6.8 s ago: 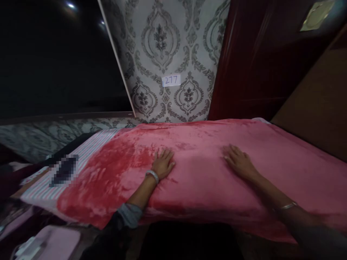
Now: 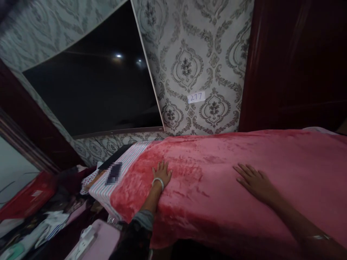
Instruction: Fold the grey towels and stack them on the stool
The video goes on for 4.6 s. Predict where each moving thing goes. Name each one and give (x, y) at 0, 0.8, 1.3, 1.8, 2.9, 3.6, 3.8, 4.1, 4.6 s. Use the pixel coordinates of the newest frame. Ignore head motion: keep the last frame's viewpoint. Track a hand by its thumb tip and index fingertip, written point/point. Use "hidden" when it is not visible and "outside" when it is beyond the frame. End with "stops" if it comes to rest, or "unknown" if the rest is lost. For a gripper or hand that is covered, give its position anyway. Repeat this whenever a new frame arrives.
pink fleece blanket: (230, 181) (216, 170) (211, 165) (212, 163) (217, 165) (218, 167) (217, 168) stops
left hand: (171, 170)/(167, 162) (180, 170)/(180, 161) (157, 157)/(156, 152) (153, 150)/(151, 149) (162, 143)/(160, 141) (175, 145)/(174, 142) (173, 143)/(171, 140) (201, 150)/(201, 144) (179, 143)/(175, 140)
right hand: (238, 177)/(234, 167) (205, 162)/(203, 157) (206, 167)/(205, 160) (206, 167)/(204, 161) (205, 165)/(202, 159) (204, 165)/(202, 158) (204, 164)/(202, 158) (210, 156)/(208, 153) (209, 159)/(207, 156)

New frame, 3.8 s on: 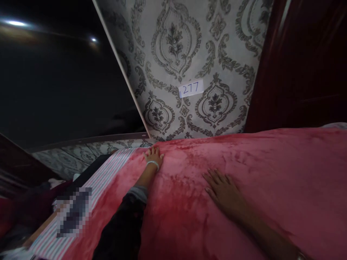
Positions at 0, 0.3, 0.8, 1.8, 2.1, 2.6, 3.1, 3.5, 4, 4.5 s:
pink fleece blanket: (225, 191) (226, 193) (225, 194) (233, 198) (233, 198) (230, 198) (223, 198) (223, 197) (220, 191) (229, 187)
left hand: (163, 154)/(160, 148) (201, 163)/(200, 153) (170, 153)/(165, 148) (171, 169)/(167, 160) (201, 172)/(197, 161) (187, 165)/(182, 156) (189, 166)/(185, 157) (186, 163)/(182, 156) stops
right hand: (207, 188)/(202, 175) (215, 177)/(211, 170) (215, 180)/(210, 174) (215, 181)/(209, 175) (214, 179)/(209, 171) (213, 180)/(208, 169) (219, 163)/(215, 155) (208, 159)/(207, 150) (205, 149)/(204, 142) (263, 144)/(262, 137)

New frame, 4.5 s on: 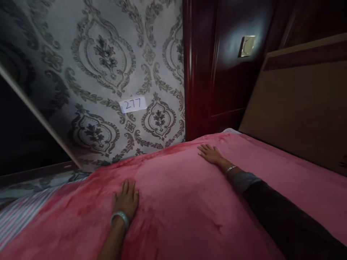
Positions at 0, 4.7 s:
pink fleece blanket: (182, 202) (193, 221)
left hand: (134, 191)/(133, 182) (163, 209)/(157, 191)
right hand: (199, 152)/(198, 147) (277, 201)/(268, 185)

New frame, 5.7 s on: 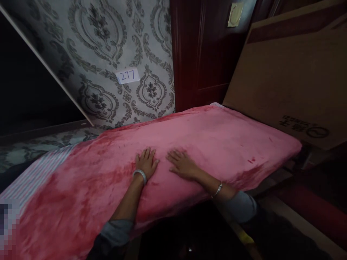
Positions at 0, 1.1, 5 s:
pink fleece blanket: (165, 160) (179, 152) (161, 156)
left hand: (156, 160)/(154, 151) (153, 157)/(152, 148) (135, 145)/(136, 138)
right hand: (169, 168)/(167, 156) (249, 137)/(246, 132) (183, 157)/(177, 146)

